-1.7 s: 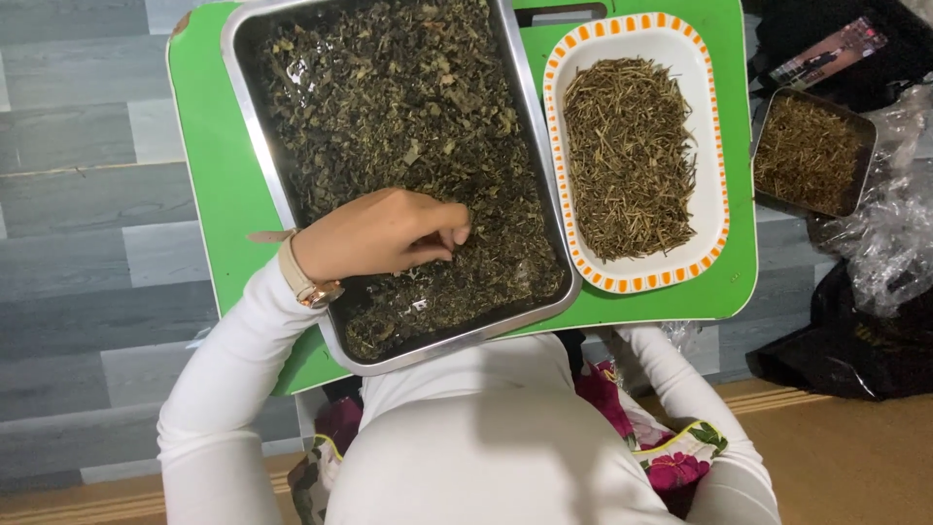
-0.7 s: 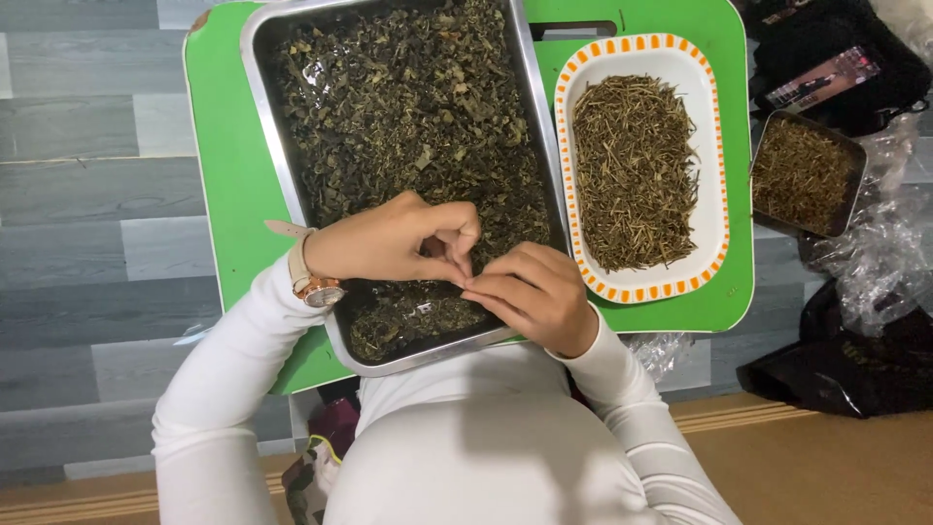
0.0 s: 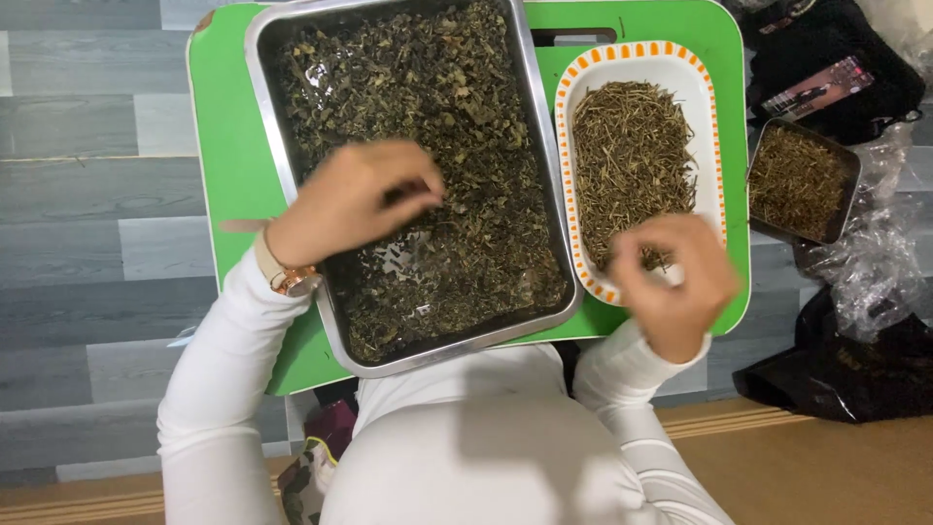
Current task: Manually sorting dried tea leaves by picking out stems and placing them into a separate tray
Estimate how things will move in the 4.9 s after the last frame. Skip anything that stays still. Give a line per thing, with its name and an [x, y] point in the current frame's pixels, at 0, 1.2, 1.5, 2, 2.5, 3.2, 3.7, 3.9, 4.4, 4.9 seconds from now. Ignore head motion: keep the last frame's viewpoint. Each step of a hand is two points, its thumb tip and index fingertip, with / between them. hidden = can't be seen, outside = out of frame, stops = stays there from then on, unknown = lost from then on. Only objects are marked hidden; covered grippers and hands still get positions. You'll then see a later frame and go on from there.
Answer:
left hand: [434, 196]/[434, 191] [446, 232]/[444, 223] [424, 265]/[432, 241] [419, 268]/[426, 257] [419, 260]/[420, 252] [416, 264]/[418, 257] [423, 252]/[415, 247] [413, 236]/[407, 235] [404, 239]/[399, 230] [380, 285]/[415, 206]
right hand: [627, 225]/[624, 239] [497, 255]/[493, 246] [492, 260]/[488, 251] [488, 263]/[485, 253] [485, 265]/[484, 254] [481, 268]/[482, 255] [479, 270]/[481, 257] [479, 270]/[480, 256] [476, 272]/[477, 259] [476, 309]/[472, 252]

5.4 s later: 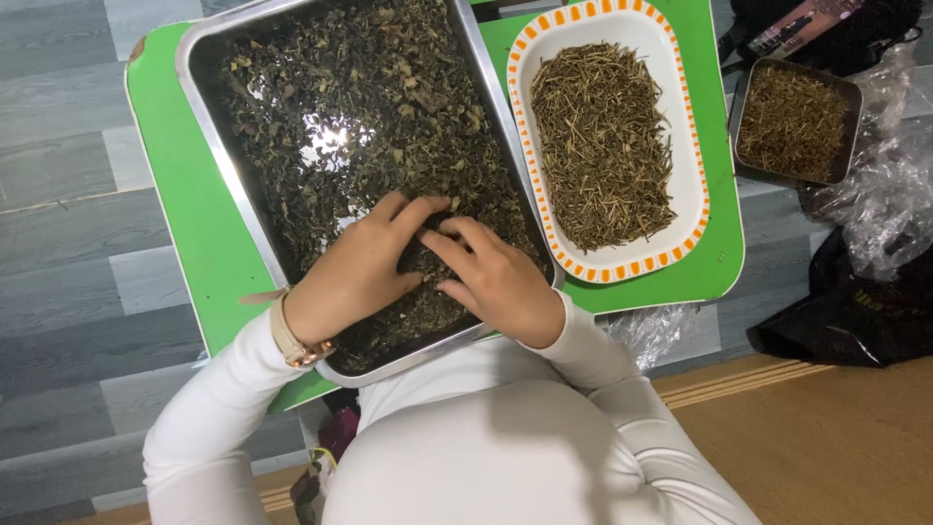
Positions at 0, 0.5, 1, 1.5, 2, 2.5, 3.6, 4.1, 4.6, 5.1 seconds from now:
left hand: [413, 278]/[443, 202] [401, 251]/[419, 219] [401, 226]/[407, 209] [380, 224]/[392, 218] [383, 227]/[393, 228] [390, 246]/[403, 244] [401, 254]/[411, 248] [399, 255]/[409, 250] [405, 245]/[413, 241] [405, 248]/[389, 247]
right hand: [442, 282]/[421, 236] [451, 258]/[433, 245] [449, 249]/[444, 226] [452, 245]/[455, 243] [453, 244]/[461, 248] [442, 260]/[457, 262] [449, 260]/[454, 257] [455, 263]/[448, 255] [456, 263]/[454, 259] [455, 266]/[472, 275]

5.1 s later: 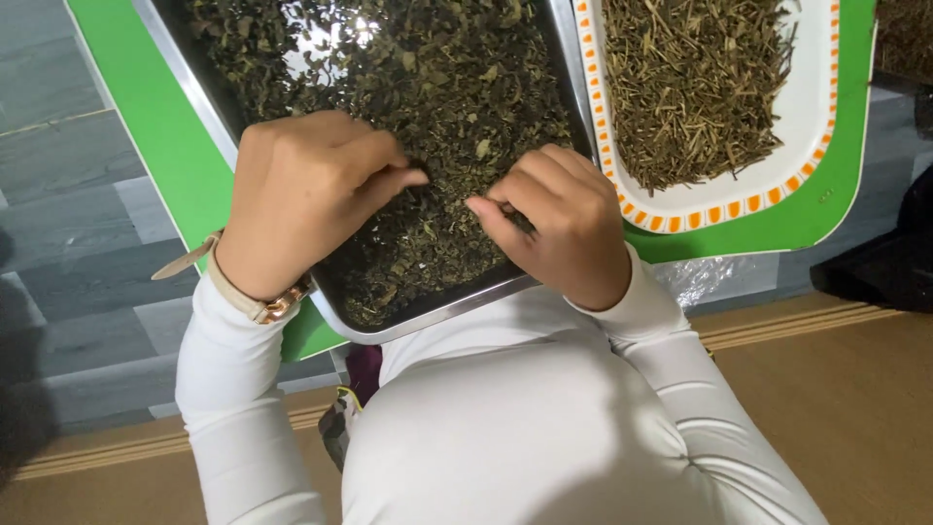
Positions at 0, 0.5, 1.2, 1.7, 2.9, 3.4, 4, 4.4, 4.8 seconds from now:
small dried tea stem: hidden hidden hidden hidden [454, 212] [452, 213] [484, 196] [701, 91] hidden
left hand: [409, 168]/[387, 167] [415, 167]/[440, 150] [379, 111]/[388, 110] [427, 172]/[427, 174] [442, 196]/[438, 199] [433, 202]/[438, 203] [426, 172]/[421, 180] [431, 172]/[418, 178] [422, 175]/[426, 175]
right hand: [475, 194]/[495, 207] [460, 234]/[466, 160] [486, 182]/[479, 172] [480, 190]/[479, 177] [457, 210]/[459, 214] [458, 208]/[459, 213] [485, 197]/[482, 192] [706, 94]/[701, 105] [684, 91]/[704, 104]

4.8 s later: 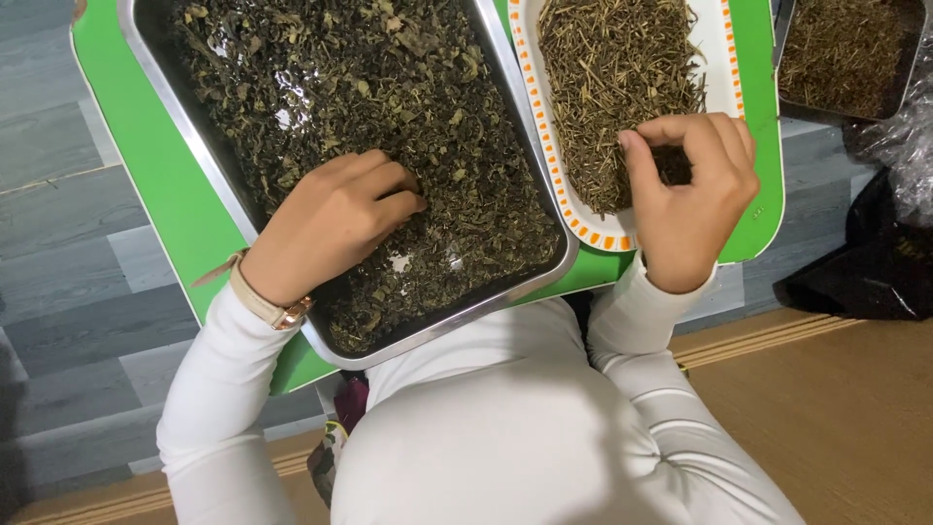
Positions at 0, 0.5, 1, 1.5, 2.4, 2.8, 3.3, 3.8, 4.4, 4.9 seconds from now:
small dried tea stem: hidden hidden hidden hidden hidden hidden hidden hidden [431, 212] [439, 246]
left hand: [404, 209]/[408, 209] [409, 203]/[406, 205] [388, 186]/[391, 191] [377, 173]/[386, 178] [392, 171]/[395, 174] [387, 176]/[386, 168] [366, 149]/[368, 157] [389, 174]/[385, 157] [419, 206]/[414, 207] [425, 244]/[431, 240]
right hand: [623, 128]/[639, 138] [456, 219]/[463, 221] [464, 211]/[464, 211] [477, 206]/[468, 209] [466, 211]/[461, 209] [467, 210]/[461, 211] [466, 213]/[458, 211] [463, 214]/[455, 214] [463, 218]/[455, 216] [447, 243]/[447, 249]

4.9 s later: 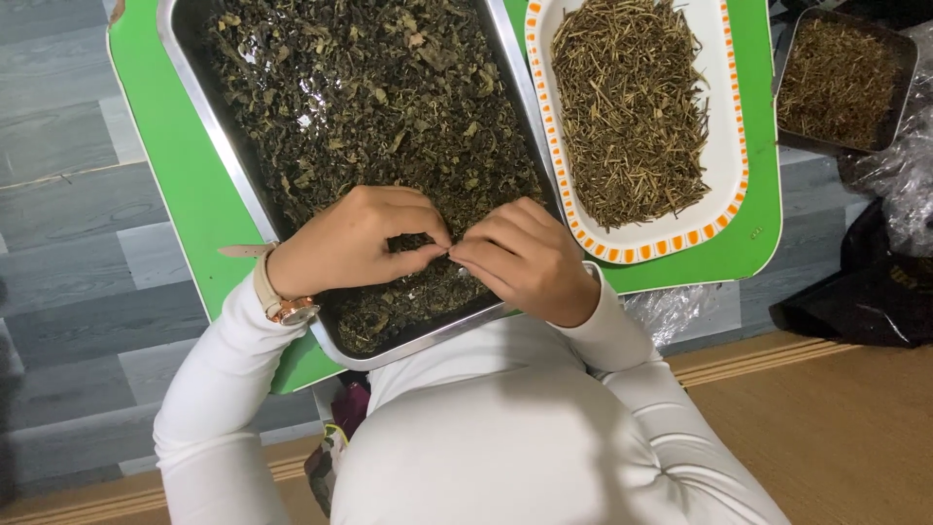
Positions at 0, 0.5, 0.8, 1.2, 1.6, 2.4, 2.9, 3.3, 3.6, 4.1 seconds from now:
small dried tea stem with leaf: hidden hidden hidden hidden hidden hidden [428, 227] [444, 256] [445, 261] [446, 264]
left hand: [435, 249]/[441, 246] [428, 231]/[418, 231] [408, 212]/[403, 209] [388, 185]/[396, 193] [425, 243]/[423, 217] [419, 226]/[413, 221] [417, 224]/[419, 227] [436, 257]/[436, 239] [436, 259]/[445, 244] [433, 265]/[434, 252]
right hand: [457, 249]/[456, 254] [440, 272]/[449, 259] [448, 257]/[449, 253] [459, 231]/[454, 236] [464, 224]/[461, 225] [455, 235]/[456, 230] [457, 237]/[455, 234] [447, 256]/[447, 256] [445, 261]/[447, 262] [449, 262]/[451, 272]

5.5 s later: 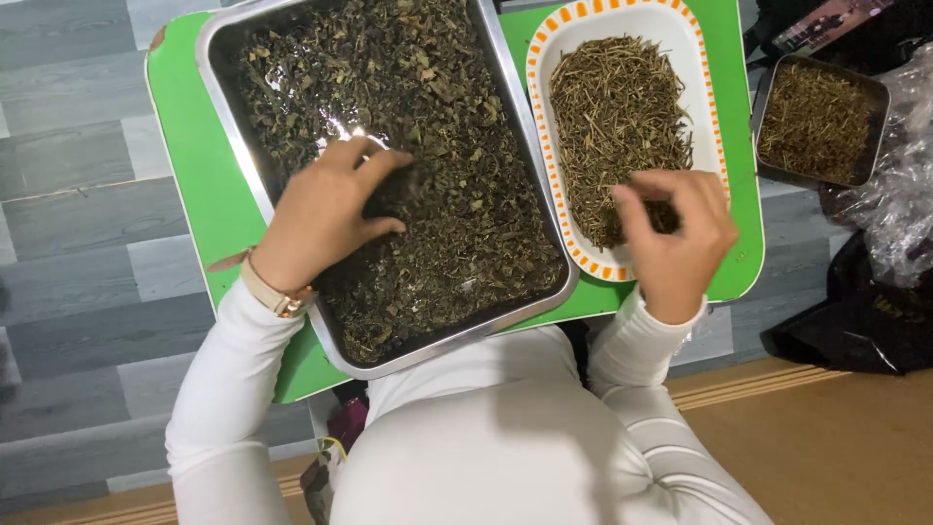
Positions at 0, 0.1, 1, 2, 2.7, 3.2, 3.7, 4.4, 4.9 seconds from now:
small dried tea stem: hidden hidden hidden hidden hidden hidden [439, 238] [457, 277] [460, 274]
left hand: [393, 228]/[402, 162] [403, 227]/[423, 189] [446, 290]/[486, 238] [390, 174]/[413, 160] [408, 203]/[410, 195] [421, 205]/[424, 192] [432, 233]/[425, 235] [452, 283]/[449, 275] [452, 278]/[452, 271]
right hand: [615, 183]/[635, 182] [583, 194]/[596, 195] [491, 240]/[496, 234] [486, 238]/[490, 232] [484, 242]/[488, 234] [484, 242]/[490, 235] [484, 243]/[489, 240] [461, 272]/[463, 276] [466, 269]/[470, 277]

